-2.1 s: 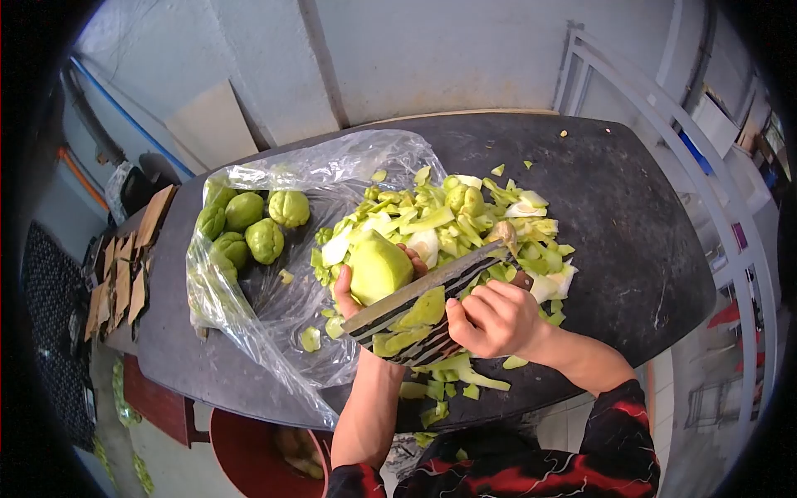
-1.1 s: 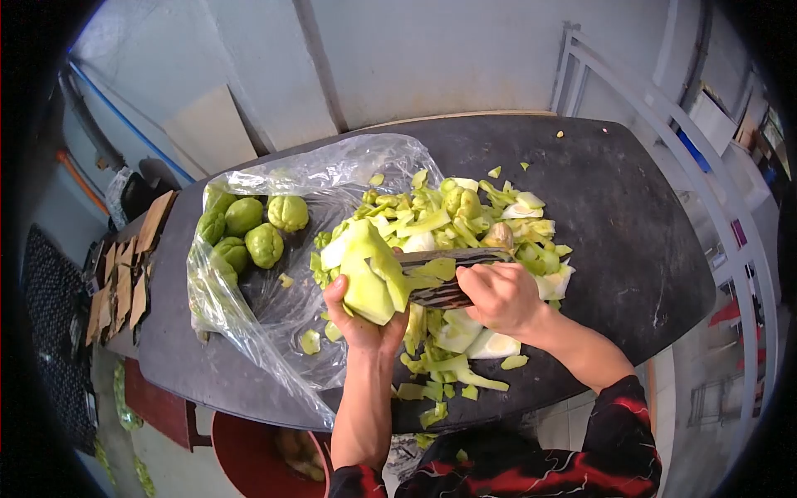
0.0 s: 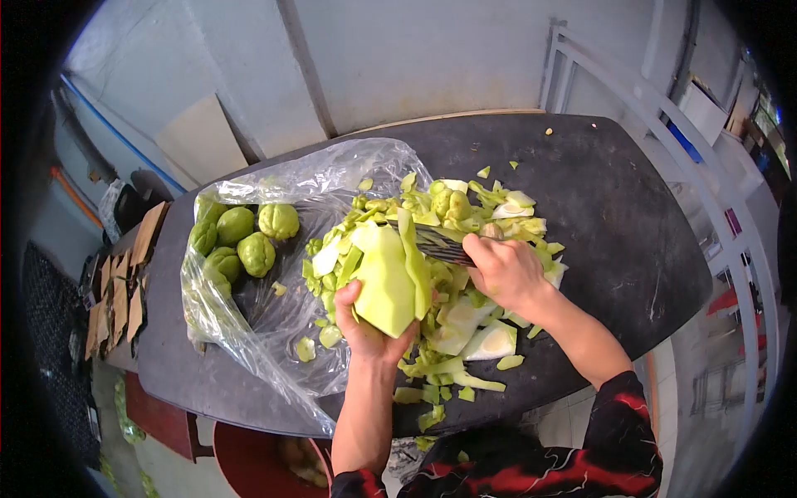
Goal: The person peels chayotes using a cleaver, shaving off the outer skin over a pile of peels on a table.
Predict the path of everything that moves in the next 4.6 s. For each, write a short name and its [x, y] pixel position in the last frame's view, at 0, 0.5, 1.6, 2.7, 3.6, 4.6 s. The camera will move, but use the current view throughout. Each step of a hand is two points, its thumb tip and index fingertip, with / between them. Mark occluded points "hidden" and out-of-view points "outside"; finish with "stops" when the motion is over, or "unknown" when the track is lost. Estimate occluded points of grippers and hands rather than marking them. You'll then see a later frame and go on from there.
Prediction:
peeled pale green chayote: [385, 283] [367, 275] [381, 288] [368, 283] [381, 286] [374, 267]
dark striped cleaver: [441, 244] [414, 305] [432, 257] [431, 267] [437, 257] [421, 291]
left hand: [348, 282]/[387, 243] [333, 274]/[369, 254] [350, 277]/[379, 245] [334, 276]/[368, 245] [344, 282]/[377, 246] [344, 268]/[376, 247]
right hand: [477, 258]/[477, 252] [450, 301]/[450, 299] [466, 266]/[471, 266] [466, 279]/[462, 263] [470, 271]/[476, 270] [461, 290]/[459, 287]

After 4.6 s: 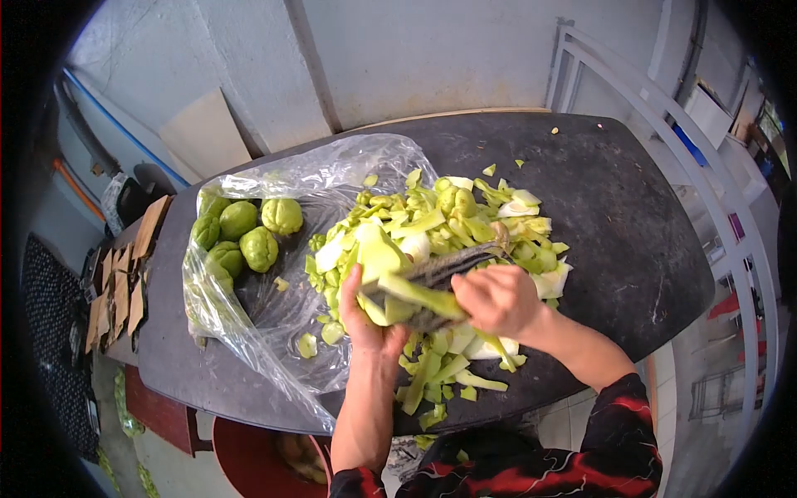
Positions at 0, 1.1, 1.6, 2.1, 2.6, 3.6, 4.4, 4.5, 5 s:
peeled pale green chayote: [379, 264] [398, 289] [373, 267] [377, 261] [395, 298] [369, 274] [375, 278] [368, 278] [355, 279]
dark striped cleaver: [426, 289] [443, 246] [420, 293] [420, 289] [430, 264] [420, 283] [451, 242] [447, 230] [457, 244]
left hand: [349, 265]/[381, 244] [360, 276]/[405, 255] [334, 267]/[376, 250] [344, 271]/[381, 247] [350, 273]/[397, 251] [334, 271]/[369, 239] [338, 263]/[372, 241] [329, 265]/[361, 243] [313, 263]/[338, 245]
right hand: [466, 289]/[464, 286] [480, 262]/[482, 259] [460, 302]/[458, 298] [461, 294]/[462, 292] [474, 276]/[469, 265] [454, 290]/[463, 290] [476, 262]/[488, 257] [478, 259]/[488, 254] [474, 268]/[489, 268]

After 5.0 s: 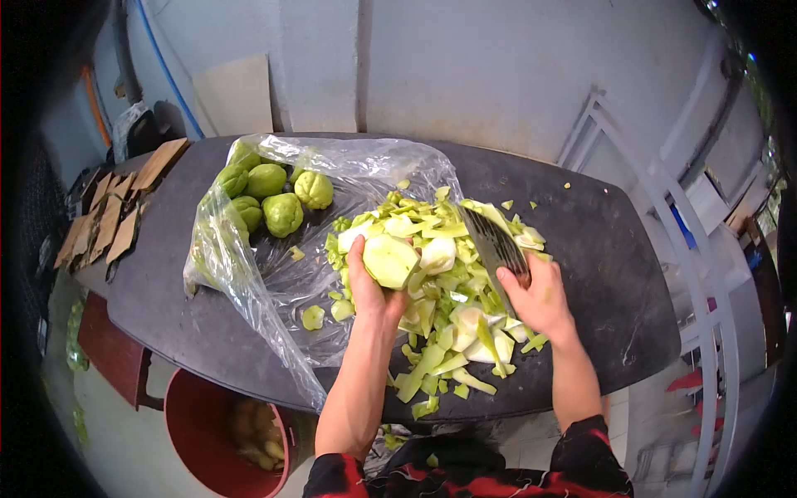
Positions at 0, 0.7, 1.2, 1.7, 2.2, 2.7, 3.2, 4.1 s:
peeled pale green chayote: [391, 260] [402, 270] [404, 277] [417, 281] [440, 286] [452, 286] [465, 289] [470, 289]
dark striped cleaver: [493, 249] [435, 282] [428, 310] [442, 301] [488, 264] [493, 261] [485, 258] [461, 257]
left hand: [359, 235]/[381, 227] [371, 241]/[388, 232] [378, 246]/[386, 228] [389, 249]/[392, 231] [415, 278]/[424, 249] [449, 306]/[445, 257] [457, 295]/[452, 255] [457, 289]/[467, 273]
right hand: [504, 270]/[514, 274] [440, 308]/[450, 309] [440, 329]/[450, 326] [444, 324]/[452, 318] [477, 311]/[477, 303] [459, 317]/[468, 282] [461, 319]/[471, 285] [464, 320]/[463, 299]

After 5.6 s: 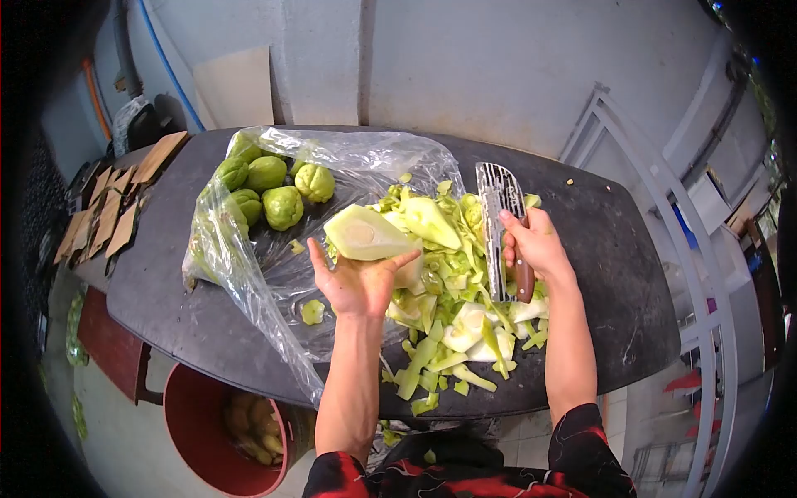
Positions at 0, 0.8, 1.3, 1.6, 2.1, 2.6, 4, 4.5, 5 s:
peeled pale green chayote: [367, 234] [393, 233] [420, 239] [415, 256] [412, 256] [417, 259] [434, 277] [377, 255] [336, 256]
dark striped cleaver: [501, 212] [457, 282] [477, 270] [470, 275] [471, 279] [472, 278] [466, 269] [422, 289] [370, 309]
left hand: [307, 241]/[359, 213] [367, 234]/[405, 216] [394, 208]/[436, 215] [385, 224]/[424, 231] [383, 227]/[422, 235] [388, 231]/[424, 236] [409, 247]/[445, 253] [335, 241]/[374, 221] [284, 267]/[323, 227]
right hand: [500, 214]/[508, 227] [475, 288]/[484, 311] [491, 276]/[493, 295] [484, 281]/[484, 295] [483, 284]/[486, 302] [481, 287]/[487, 305] [469, 289]/[477, 306] [459, 310]/[464, 304] [403, 332]/[406, 321]

